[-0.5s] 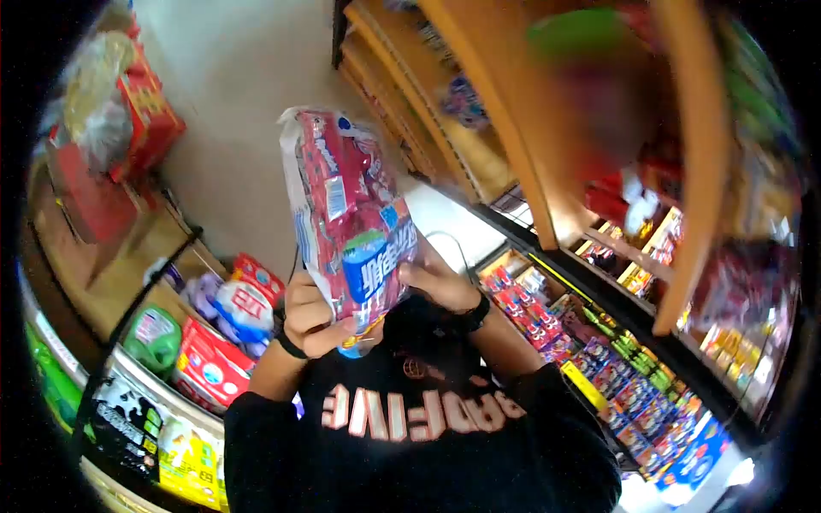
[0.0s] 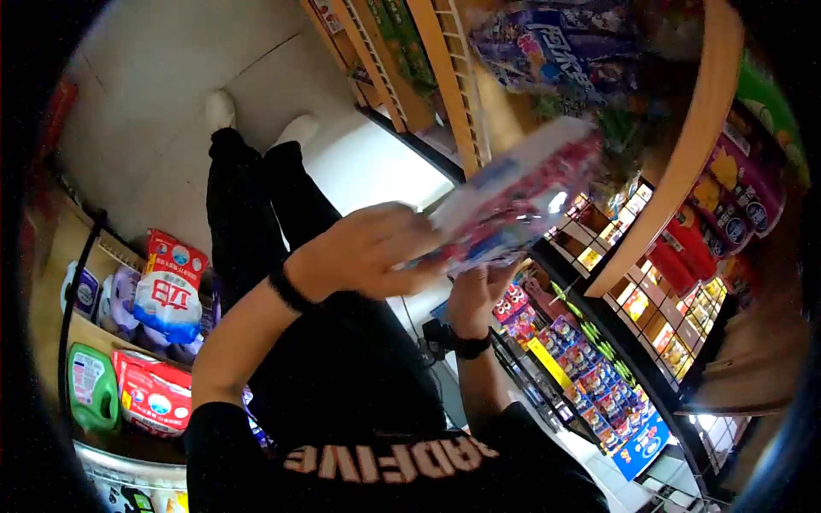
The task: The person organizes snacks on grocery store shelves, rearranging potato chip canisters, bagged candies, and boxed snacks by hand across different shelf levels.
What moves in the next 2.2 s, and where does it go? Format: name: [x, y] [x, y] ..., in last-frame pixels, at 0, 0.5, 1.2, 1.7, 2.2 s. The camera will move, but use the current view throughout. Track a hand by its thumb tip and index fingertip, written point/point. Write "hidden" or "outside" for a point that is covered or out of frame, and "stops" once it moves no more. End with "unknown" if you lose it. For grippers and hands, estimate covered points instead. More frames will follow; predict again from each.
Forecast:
pink and blue candy bag: [507, 205] [529, 156] [323, 98] [273, 131] [274, 119]
left hand: [426, 260]/[438, 254] [499, 200]/[525, 180] [419, 148]/[426, 129] [253, 139]/[238, 138] [259, 174]/[258, 173]
right hand: [476, 255]/[506, 229] [487, 200]/[525, 184] [480, 133]/[486, 125] [288, 141]/[305, 122] [288, 152]/[294, 148]

